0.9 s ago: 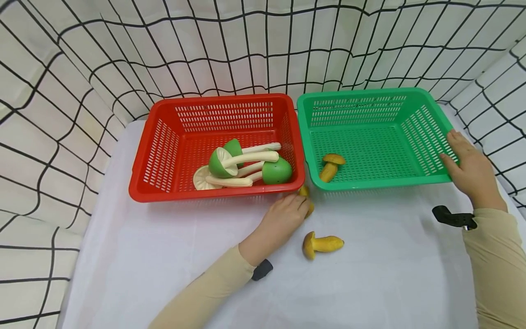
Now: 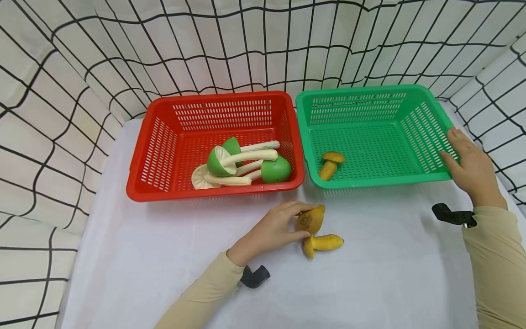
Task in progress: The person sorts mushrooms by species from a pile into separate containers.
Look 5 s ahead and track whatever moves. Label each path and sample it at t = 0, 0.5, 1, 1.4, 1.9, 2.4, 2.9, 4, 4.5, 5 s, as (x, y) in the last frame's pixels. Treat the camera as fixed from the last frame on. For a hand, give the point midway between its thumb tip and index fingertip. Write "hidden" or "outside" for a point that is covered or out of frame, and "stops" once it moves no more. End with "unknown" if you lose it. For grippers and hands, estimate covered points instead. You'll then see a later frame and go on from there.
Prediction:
yellow-brown toy mushroom: (311, 218) (315, 217) (325, 213) (332, 203) (333, 182) (337, 169) (342, 162) (343, 168) (349, 172) (349, 172)
left hand: (302, 222) (305, 220) (313, 215) (320, 207) (319, 185) (324, 171) (333, 162) (335, 163) (332, 166) (325, 188)

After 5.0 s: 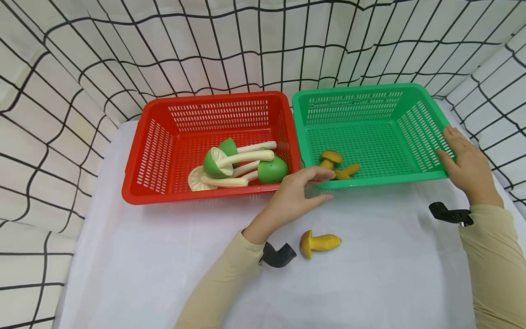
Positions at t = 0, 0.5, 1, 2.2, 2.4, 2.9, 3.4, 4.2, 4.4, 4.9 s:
yellow toy mushroom with brown cap: (319, 243) (319, 243) (319, 243) (317, 238) (319, 235) (318, 225) (322, 217) (331, 199) (333, 192) (336, 177)
left hand: (322, 188) (313, 225) (304, 242) (301, 239) (301, 236) (299, 226) (303, 220) (311, 204) (312, 197) (315, 182)

